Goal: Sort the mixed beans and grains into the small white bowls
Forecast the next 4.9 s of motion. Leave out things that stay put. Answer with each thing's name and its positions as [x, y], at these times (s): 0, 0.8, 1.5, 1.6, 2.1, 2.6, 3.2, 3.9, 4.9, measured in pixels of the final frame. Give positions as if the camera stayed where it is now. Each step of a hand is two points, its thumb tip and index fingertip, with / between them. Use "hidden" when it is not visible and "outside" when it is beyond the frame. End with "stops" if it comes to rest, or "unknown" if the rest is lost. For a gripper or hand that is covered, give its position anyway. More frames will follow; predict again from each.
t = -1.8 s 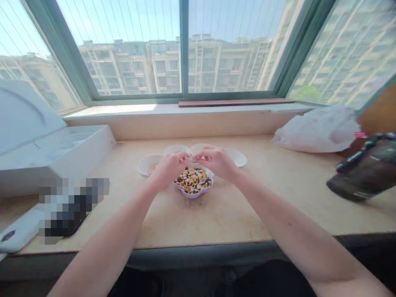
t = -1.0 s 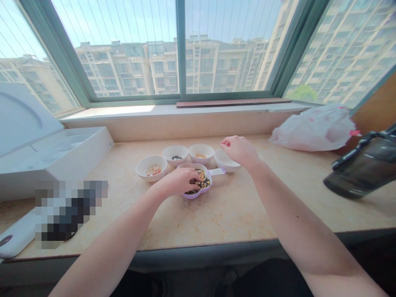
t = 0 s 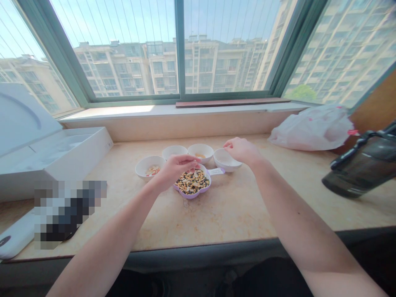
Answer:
pinkish peanut: [199, 160] [162, 148] hidden hidden hidden hidden hidden hidden hidden
small yellow bean: hidden hidden hidden hidden [189, 179] [186, 168] [199, 155] [201, 147] hidden
left hand: [198, 164]/[201, 163] [162, 148]/[163, 150] [157, 165]/[155, 171] [157, 165]/[155, 172] [159, 164]/[156, 171] [161, 161]/[160, 166] [197, 185]/[198, 183] [196, 183]/[196, 188] [200, 165]/[199, 171]
right hand: [227, 149]/[224, 150] [191, 178]/[190, 174] [190, 185]/[190, 185] [191, 184]/[189, 185] [190, 180]/[189, 181] [185, 169]/[189, 174] [203, 140]/[203, 152] [202, 148]/[199, 150] [211, 148]/[206, 147]

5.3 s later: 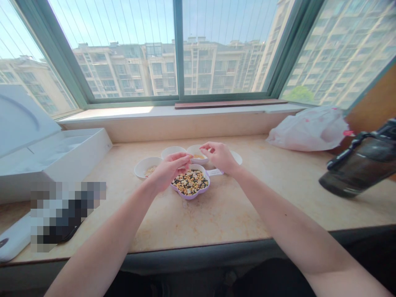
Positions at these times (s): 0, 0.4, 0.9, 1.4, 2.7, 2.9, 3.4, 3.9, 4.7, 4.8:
small yellow bean: [191, 157] [188, 158] [191, 157] [203, 151] hidden hidden hidden hidden hidden hidden
small yellow bean: hidden hidden hidden hidden [186, 154] [187, 156] [187, 159] [201, 145] hidden hidden
left hand: [194, 158]/[193, 162] [194, 159]/[191, 164] [193, 164]/[196, 162] [190, 184]/[192, 186] [183, 152]/[181, 153] [186, 155]/[185, 155] [190, 163]/[193, 155] [187, 184]/[193, 184] [188, 183]/[192, 188] [189, 183]/[191, 188]
right hand: [201, 151]/[199, 152] [187, 160]/[188, 162] [193, 157]/[191, 159] [204, 153]/[201, 154] [188, 161]/[188, 166] [188, 160]/[189, 167] [188, 163]/[188, 166] [202, 147]/[200, 147] [202, 152]/[202, 150] [203, 152]/[202, 150]

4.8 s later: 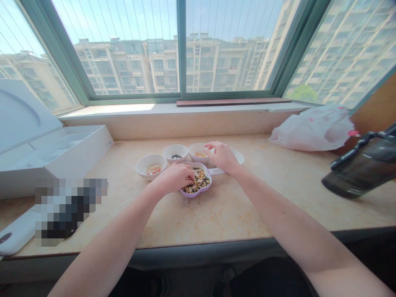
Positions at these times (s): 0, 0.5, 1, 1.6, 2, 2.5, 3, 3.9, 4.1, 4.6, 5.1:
black bean: hidden [189, 158] [183, 151] hidden hidden hidden hidden hidden hidden hidden hidden
small yellow bean: hidden hidden hidden hidden hidden [187, 176] [192, 159] [202, 147] hidden hidden hidden
left hand: [190, 181]/[192, 186] [193, 159]/[189, 172] [184, 151]/[184, 154] [173, 150]/[171, 148] [173, 153]/[174, 153] [174, 156]/[174, 155] [189, 166]/[192, 170] unknown
right hand: [204, 150]/[203, 148] [203, 150]/[202, 150] [192, 166]/[191, 168] [188, 191]/[191, 186] [190, 183]/[190, 185] [187, 179]/[187, 183] [194, 152]/[190, 157] [201, 147]/[200, 149] [202, 149]/[200, 151] [202, 150]/[200, 152] [204, 148]/[201, 149]

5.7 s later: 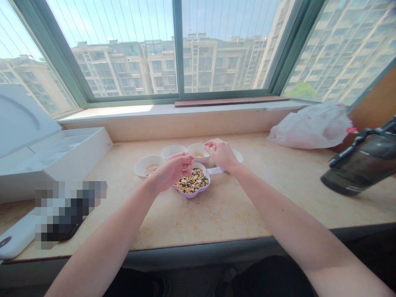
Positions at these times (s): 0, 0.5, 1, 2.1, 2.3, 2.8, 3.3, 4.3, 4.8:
white bean: [192, 158] [189, 157] [189, 156] [220, 151] hidden hidden hidden hidden hidden
left hand: [195, 159]/[189, 164] [192, 157]/[190, 161] [193, 157]/[193, 162] [198, 186]/[201, 187] [197, 185]/[199, 188] [199, 180]/[197, 185] [181, 145]/[182, 153] [175, 152]/[175, 152] [174, 153]/[175, 154]
right hand: [206, 147]/[204, 147] [187, 160]/[186, 157] [190, 156]/[188, 159] [223, 154]/[222, 154] [221, 154]/[221, 154] [219, 153]/[220, 154] [209, 154]/[209, 156] [203, 187]/[209, 189] [202, 179]/[200, 183]

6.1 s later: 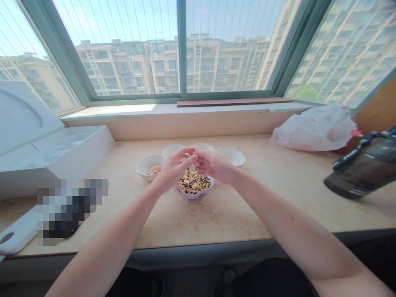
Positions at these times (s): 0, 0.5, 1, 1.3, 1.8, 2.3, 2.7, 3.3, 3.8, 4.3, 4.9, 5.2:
black bean: [196, 154] [192, 158] [178, 148] hidden hidden hidden hidden hidden hidden hidden hidden hidden
small yellow bean: hidden hidden hidden hidden hidden [197, 175] [194, 165] [198, 148] hidden hidden hidden hidden
small yellow bean: hidden hidden hidden hidden hidden hidden hidden hidden hidden hidden [193, 157] [188, 149]
left hand: [197, 156]/[199, 154] [193, 160]/[195, 162] [178, 148]/[180, 148] [175, 153]/[176, 151] [176, 154]/[177, 151] [177, 156]/[178, 153] [178, 157]/[180, 155] [195, 178]/[199, 181] [198, 184]/[201, 185] [198, 181]/[198, 185] [193, 157]/[194, 165] [188, 153]/[190, 150]
right hand: [193, 151]/[199, 160] [191, 157]/[194, 167] [194, 167]/[197, 172] [199, 190]/[200, 182] [203, 180]/[202, 185] [197, 177]/[200, 183] [195, 165]/[196, 173] [200, 150]/[196, 151] [204, 150]/[202, 151] [204, 150]/[203, 150] [204, 152]/[203, 155] [199, 155]/[198, 159]

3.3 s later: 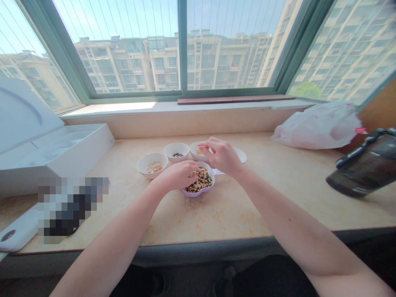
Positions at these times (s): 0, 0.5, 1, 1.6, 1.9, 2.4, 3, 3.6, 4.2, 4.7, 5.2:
small yellow bean: hidden hidden hidden [194, 155] [189, 147] [193, 155] [199, 148] hidden hidden hidden hidden
left hand: [196, 176]/[200, 180] [199, 182]/[202, 183] [198, 179]/[199, 183] [194, 156]/[194, 164] [188, 151]/[191, 148] [192, 157]/[194, 159] [195, 167]/[199, 159] [196, 180]/[199, 183] [195, 179]/[194, 184] [196, 173]/[200, 177] [198, 172]/[202, 176]
right hand: [201, 148]/[196, 149] [204, 148]/[202, 150] [205, 148]/[204, 148] [205, 150]/[203, 153] [199, 154]/[198, 158] [191, 154]/[192, 164] [199, 151]/[197, 153] [205, 148]/[203, 147] [205, 150]/[203, 151] stops

